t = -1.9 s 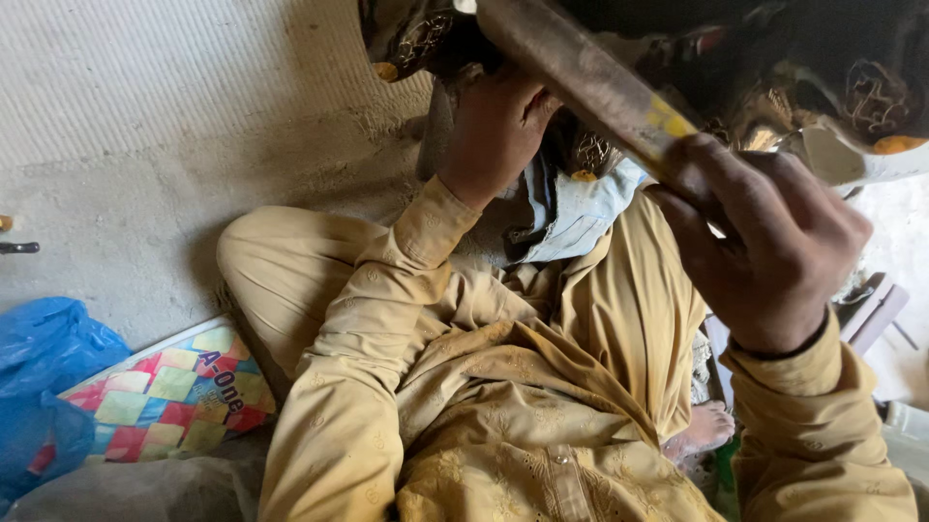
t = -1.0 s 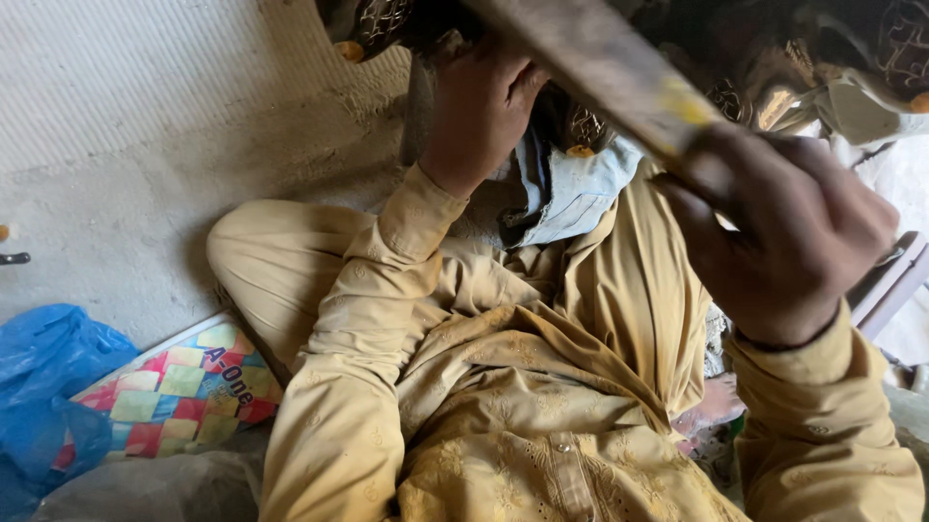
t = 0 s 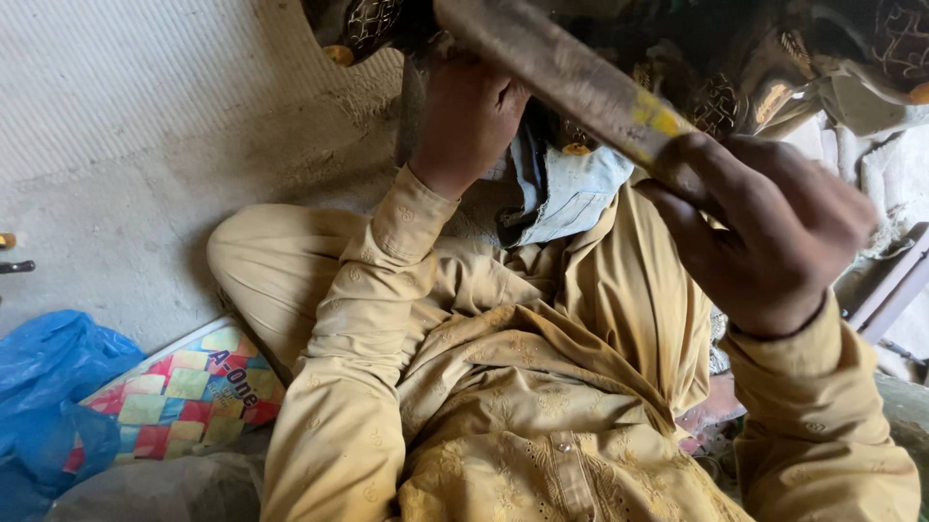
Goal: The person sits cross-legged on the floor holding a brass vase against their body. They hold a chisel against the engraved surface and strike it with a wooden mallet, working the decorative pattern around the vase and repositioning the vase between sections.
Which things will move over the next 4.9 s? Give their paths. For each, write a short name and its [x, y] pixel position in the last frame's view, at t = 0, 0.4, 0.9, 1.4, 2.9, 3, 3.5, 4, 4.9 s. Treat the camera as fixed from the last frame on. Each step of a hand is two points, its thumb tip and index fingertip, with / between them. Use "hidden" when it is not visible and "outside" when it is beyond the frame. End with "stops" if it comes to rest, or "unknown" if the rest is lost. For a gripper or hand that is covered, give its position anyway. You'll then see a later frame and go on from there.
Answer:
wooden mallet bar with yellow end: [588, 90] [596, 92] [579, 110] [599, 115] [568, 120] [566, 135] [574, 133] [557, 130] [540, 136]
left hand: [535, 72]/[522, 79] [541, 74]/[526, 59] [518, 83]/[512, 80] [512, 87]/[505, 83] [511, 93]/[507, 82] [512, 107]/[505, 71] [498, 95]/[496, 87] [497, 92]/[494, 66] [505, 104]/[511, 84]
right hand: [648, 192]/[698, 147] [649, 194]/[703, 139] [650, 210]/[698, 159] [636, 201]/[681, 160] [642, 207]/[679, 161] [634, 222]/[694, 181] [653, 223]/[697, 179] [637, 222]/[681, 184] [612, 219]/[646, 193]

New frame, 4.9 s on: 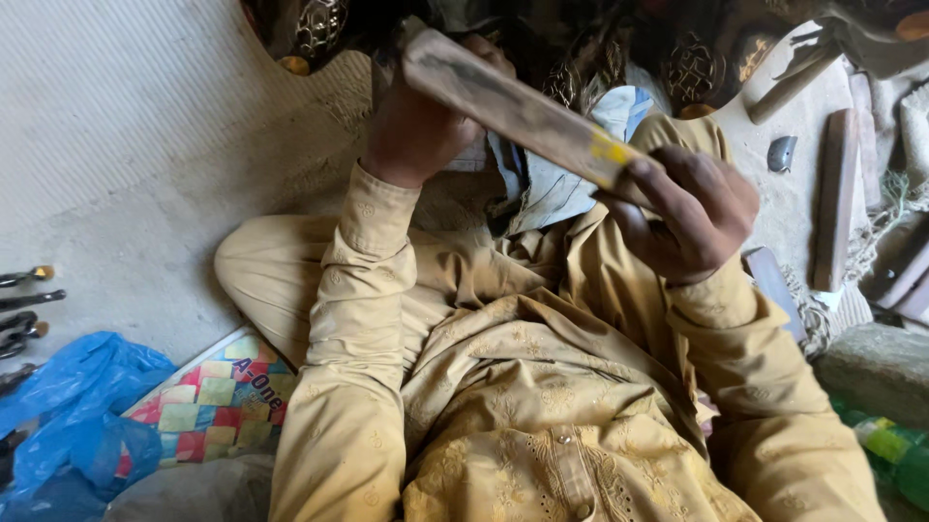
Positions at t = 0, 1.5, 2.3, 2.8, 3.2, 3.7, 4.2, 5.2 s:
wooden mallet bar with yellow end: [530, 119] [580, 76] [628, 79] [608, 78] [643, 79] [610, 78] [619, 89] [594, 63]
left hand: [494, 90]/[497, 68] [474, 35]/[468, 6] unknown
right hand: [613, 197]/[645, 168] [578, 141]/[630, 101] [609, 129]/[652, 86] [594, 132]/[634, 94] [633, 136]/[684, 86] [604, 133]/[650, 91] [620, 160]/[656, 104] [595, 126]/[627, 93]

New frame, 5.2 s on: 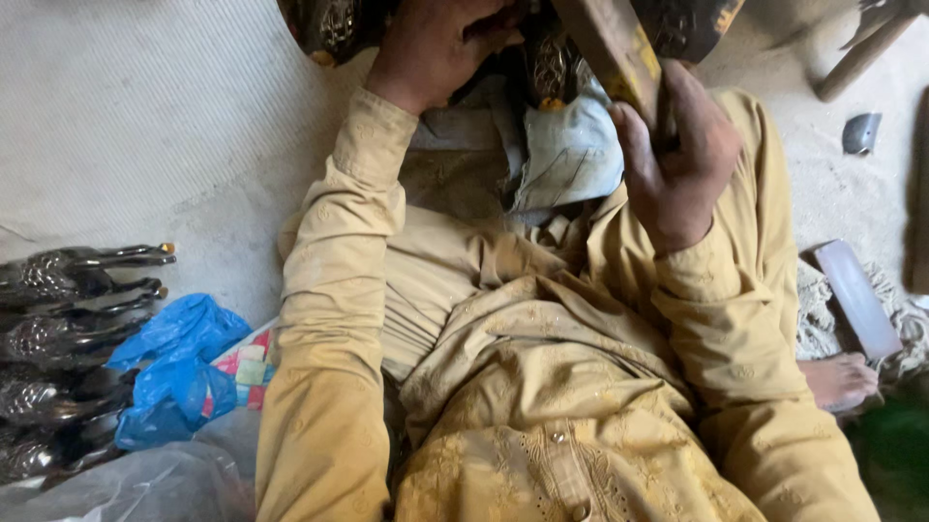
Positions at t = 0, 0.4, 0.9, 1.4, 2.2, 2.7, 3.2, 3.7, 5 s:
wooden mallet bar with yellow end: [613, 46] [627, 63] [605, 60] [614, 66] [613, 62] [603, 77] [574, 73] [582, 82] [564, 86]
left hand: [521, 37]/outside [513, 39]/[527, 5] [513, 36]/[529, 0] [517, 50]/[524, 14] [518, 50]/[516, 14] [514, 53]/[524, 27] [511, 58]/[510, 39] [510, 59]/[514, 39] unknown
right hand: [617, 108]/[649, 73] [618, 120]/[665, 72] [607, 114]/[638, 78] [611, 123]/[664, 77] [621, 129]/[665, 78] [619, 134]/[669, 82] [589, 139]/[639, 84] [591, 135]/[639, 81] [595, 150]/[643, 98]

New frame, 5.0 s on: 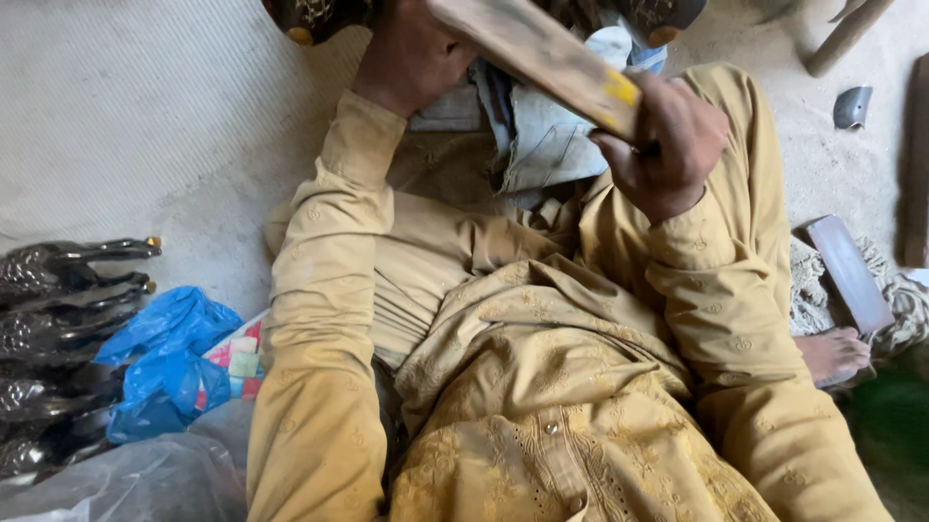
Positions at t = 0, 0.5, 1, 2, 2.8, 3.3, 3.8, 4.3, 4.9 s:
wooden mallet bar with yellow end: [552, 61] [581, 39] [547, 67] [550, 226] [568, 199] [568, 199] [568, 199] [554, 205] [543, 232]
metal chisel with red band: hidden hidden hidden [198, 59] [260, 45] [339, 96] [245, 61] [233, 101] [414, 34]
large fluted engraved brass vase: [569, 12] [569, 12] [569, 12] [569, 12] outside outside outside outside outside
right hand: [585, 128]/[633, 72] [605, 107]/[645, 57] [578, 124]/[628, 66] [593, 247]/[588, 205] outside outside outside [581, 237]/[569, 219] [627, 236]/[600, 210]

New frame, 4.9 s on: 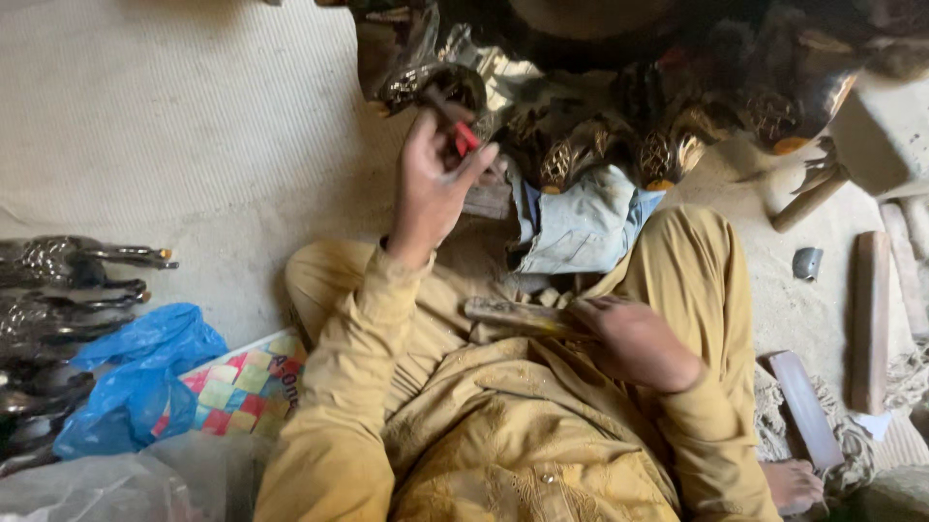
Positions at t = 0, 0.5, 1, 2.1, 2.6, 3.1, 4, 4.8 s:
wooden mallet bar with yellow end: [534, 318] [638, 138] [610, 135] [638, 142] [595, 143] [590, 138] [581, 142] [599, 149]
metal chisel with red band: [462, 133] [533, 109] [530, 119] [534, 127] [528, 131] [527, 134] [526, 144] [523, 148]
left hand: [490, 150]/[471, 122] [544, 116]/[557, 59] [541, 121]/[555, 89] [537, 122]/[552, 99] [536, 126]/[554, 104] [530, 133]/[548, 113] [523, 140]/[550, 127] [517, 135]/[558, 125]
right hand: [610, 336]/[588, 307] [624, 210]/[656, 174] [632, 185]/[657, 152] [650, 196]/[660, 164] [640, 199]/[648, 166] [631, 197]/[637, 170] [629, 201]/[629, 176] [622, 212]/[630, 180]

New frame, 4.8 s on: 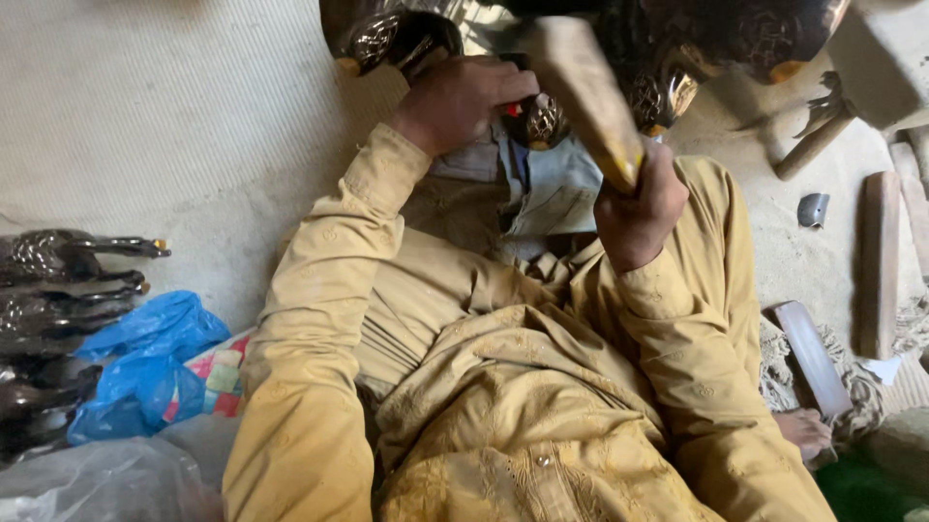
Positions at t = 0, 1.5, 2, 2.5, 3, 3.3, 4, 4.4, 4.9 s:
wooden mallet bar with yellow end: [589, 101] [587, 85] [604, 80] [602, 76] [591, 88] [609, 88] [604, 94] [578, 98] [570, 102]
metal chisel with red band: [511, 109] [514, 74] [522, 65] [521, 67] [521, 71] [522, 77] [518, 81] [520, 84] [515, 89]
left hand: [504, 96]/[546, 80] [528, 73]/[510, 59] [530, 68]/[521, 37] [534, 66]/[521, 41] [529, 78]/[520, 46] [530, 79]/[521, 43] [528, 81]/[521, 48] [525, 84]/[522, 59] [523, 84]/[513, 71]
right hand: [618, 168]/[624, 133] [609, 140]/[649, 95] [616, 129]/[654, 70] [609, 128]/[651, 84] [604, 138]/[642, 94] [608, 144]/[654, 96] [611, 149]/[655, 97] [595, 155]/[636, 107] [592, 158]/[636, 117]

